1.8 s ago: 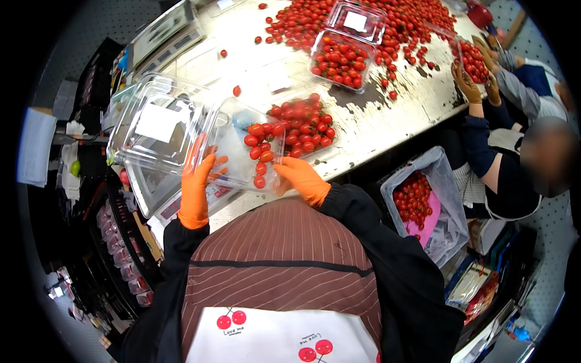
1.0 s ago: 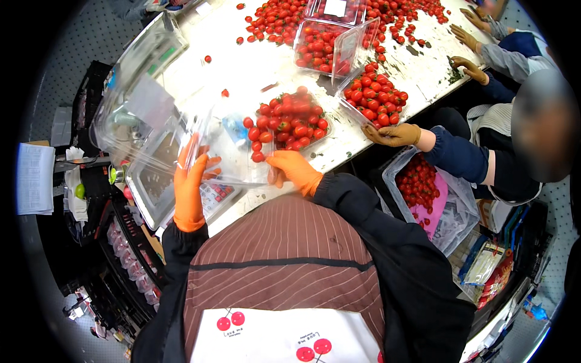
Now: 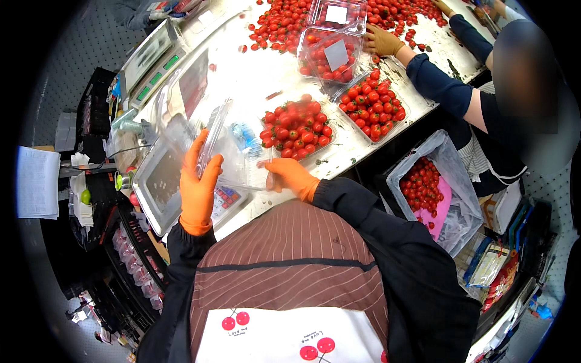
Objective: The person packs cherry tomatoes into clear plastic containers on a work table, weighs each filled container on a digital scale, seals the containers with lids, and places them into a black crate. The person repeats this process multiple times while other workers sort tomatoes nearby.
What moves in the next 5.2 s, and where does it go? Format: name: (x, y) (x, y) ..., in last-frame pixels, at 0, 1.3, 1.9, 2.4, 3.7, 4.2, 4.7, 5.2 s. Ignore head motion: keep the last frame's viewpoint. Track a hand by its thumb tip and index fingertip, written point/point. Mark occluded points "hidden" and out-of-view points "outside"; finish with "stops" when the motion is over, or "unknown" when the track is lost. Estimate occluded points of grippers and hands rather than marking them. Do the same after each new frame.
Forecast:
clear plastic clamshell container: (213, 132) (202, 78) (202, 69) stops
clear clamshell container of cherry tomatoes: (297, 128) (297, 128) (305, 132) (300, 138) (167, 175) stops
left hand: (215, 157)/(204, 133) (238, 88)/(231, 83) (257, 103)/(259, 100) (228, 151)/(233, 142) (209, 209)/(221, 205) (233, 196)/(241, 190) (226, 199)/(232, 191) (227, 197)/(233, 190)
right hand: (268, 163)/(259, 168) (331, 144)/(331, 146) (326, 147)/(329, 145) (343, 128)/(348, 132) (247, 132)/(248, 133) (279, 130)/(280, 130) (216, 140)/(215, 131) (219, 112)/(220, 105)

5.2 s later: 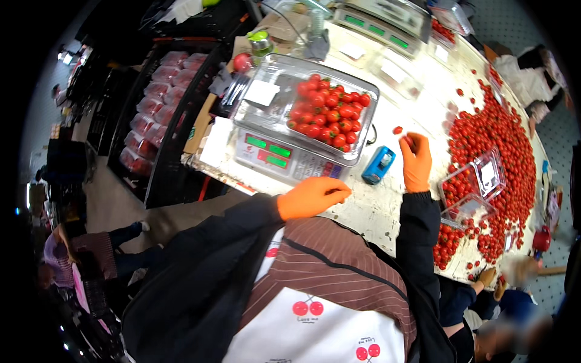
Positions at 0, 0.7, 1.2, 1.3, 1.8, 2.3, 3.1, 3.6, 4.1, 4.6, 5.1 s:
clear clamshell container of cherry tomatoes: (322, 111) (322, 111) (322, 111) (322, 111) (321, 111) (316, 104) (312, 106) (313, 98) (309, 101) stops
red cherry tomato: hidden hidden (334, 96) (358, 93) hidden hidden hidden hidden hidden hidden hidden
left hand: (343, 196)/(346, 192) (206, 101)/(219, 97) (226, 102)/(239, 100) (219, 105)/(232, 102) (224, 98)/(217, 97) (267, 37)/(277, 29) (280, 111)/(275, 90) (284, 106)/(282, 86) (264, 113)/(268, 106) (264, 122)/(267, 113) (285, 149)/(291, 144)
right hand: (403, 141)/(408, 137) (384, 143)/(389, 133) (333, 102)/(337, 92) (355, 96)/(362, 91) (405, 146)/(407, 140) (354, 127)/(350, 122) (345, 116)/(349, 101) (342, 116)/(351, 108) (341, 134)/(345, 125) (332, 140)/(337, 130) (389, 175)/(392, 169)

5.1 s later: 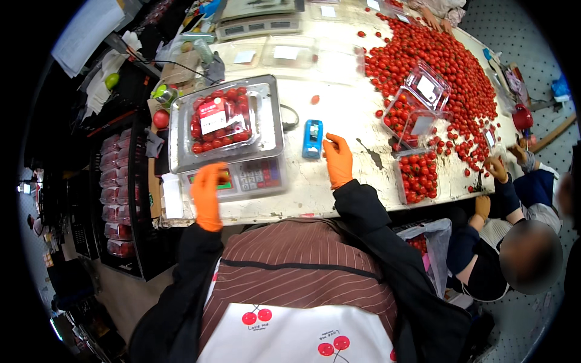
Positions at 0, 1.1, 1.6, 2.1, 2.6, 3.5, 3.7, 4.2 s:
clear clamshell container of cherry tomatoes: (221, 121) (221, 121) (221, 121) (221, 119) (225, 124) (210, 182) (226, 188) (131, 192)
strip of clear tape: hidden (313, 151) (311, 157) (220, 156) (223, 152) (229, 172) hidden hidden
left hand: (217, 171)/(222, 164) (310, 152)/(316, 155) (315, 158)/(315, 161) (219, 135)/(209, 121) (219, 105)/(209, 94) (180, 198)/(211, 169) (190, 199)/(220, 179) (126, 225)/(132, 206)
right hand: (324, 142)/(326, 135) (311, 195)/(311, 199) (310, 196)/(312, 199) (228, 178)/(231, 180) (223, 162)/(229, 165) (241, 165)/(254, 169) (245, 172)/(243, 169) (219, 175)/(227, 183)

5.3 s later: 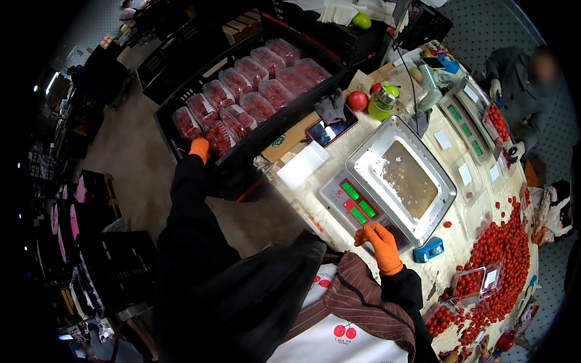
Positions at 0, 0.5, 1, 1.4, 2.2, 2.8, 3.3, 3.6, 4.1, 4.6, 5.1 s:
clear plastic clamshell container: (472, 198) (472, 198) (472, 198) (472, 198) (472, 198) (472, 198) (472, 198) (472, 198) (478, 198) (456, 269) (431, 275)
left hand: (209, 140)/(208, 136) (248, 114)/(230, 99) (229, 106)/(215, 98) (218, 146)/(220, 124) (352, 126)/(356, 117) (409, 278)/(412, 278) (409, 281)/(412, 280) (407, 280)/(411, 279) (407, 261)/(412, 259) (402, 264)/(405, 261) (314, 168)/(308, 159)
right hand: (367, 227)/(361, 234) (363, 231)/(356, 236) (364, 232)/(357, 236) (361, 235)/(354, 239) (401, 261)/(391, 262) (427, 304)/(420, 295) (427, 311)/(426, 307) (450, 254)/(447, 248) (471, 212)/(471, 214) (445, 280)/(449, 278) (426, 264)/(431, 261)

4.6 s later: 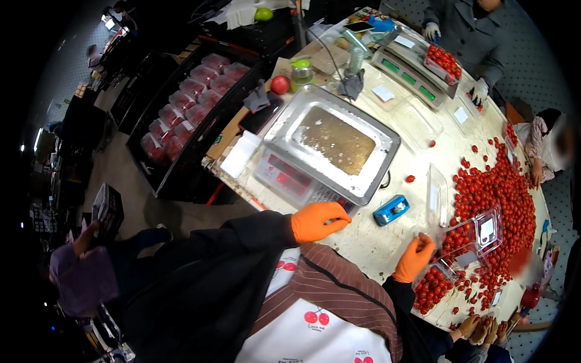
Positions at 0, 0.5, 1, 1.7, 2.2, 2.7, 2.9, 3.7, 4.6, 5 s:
clear plastic clamshell container: (427, 222) (404, 235) (402, 240) (402, 240) (401, 239) (405, 237) (407, 244) stops
white paper liner sheet: hidden (248, 143) (250, 147) (247, 150) (247, 151) (233, 148) (251, 130) (370, 219) (381, 250) (385, 257)
left hand: (343, 224)/(347, 221) (251, 155)/(245, 148) (249, 161)/(246, 153) (245, 160)/(247, 154) (242, 158)/(245, 153) (221, 144)/(223, 137) (251, 137)/(257, 126) (358, 208)/(365, 198) (370, 246)/(381, 243) (390, 259)/(398, 255)
right hand: (417, 237)/(422, 235) (392, 224)/(401, 220) (398, 234)/(403, 225) (396, 234)/(400, 225) (393, 233)/(397, 224) (384, 230)/(389, 220) (372, 228)/(383, 210) (386, 235)/(386, 221) (384, 257)/(391, 254) (412, 307)/(416, 307)

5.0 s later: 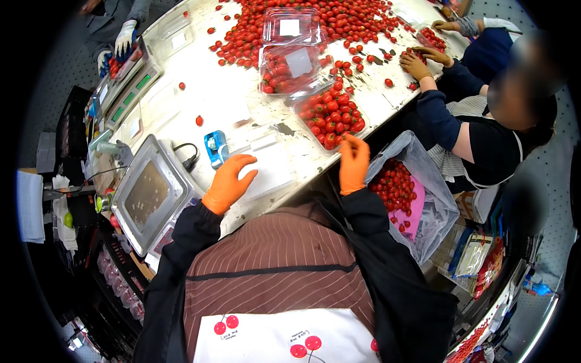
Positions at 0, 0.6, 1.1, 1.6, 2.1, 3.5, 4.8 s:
clear clamshell container of cherry tomatoes: (331, 117) (329, 118) (266, 134) (208, 200) (217, 207) (219, 201) (225, 196)
red cherry tomato: hidden hidden hidden (240, 164) (250, 172) (380, 156) hidden
left hand: (255, 171)/(255, 159) (292, 92)/(292, 93) (207, 139)/(221, 125) (180, 225)/(176, 200) (184, 236)/(181, 210) (188, 221)/(189, 194) (202, 219)/(197, 202)
right hand: (342, 145)/(346, 140) (338, 142)/(344, 144) (303, 170)/(312, 164) (251, 199)/(258, 195) (255, 173)/(243, 156) (378, 158)/(381, 151) (267, 197)/(257, 195)

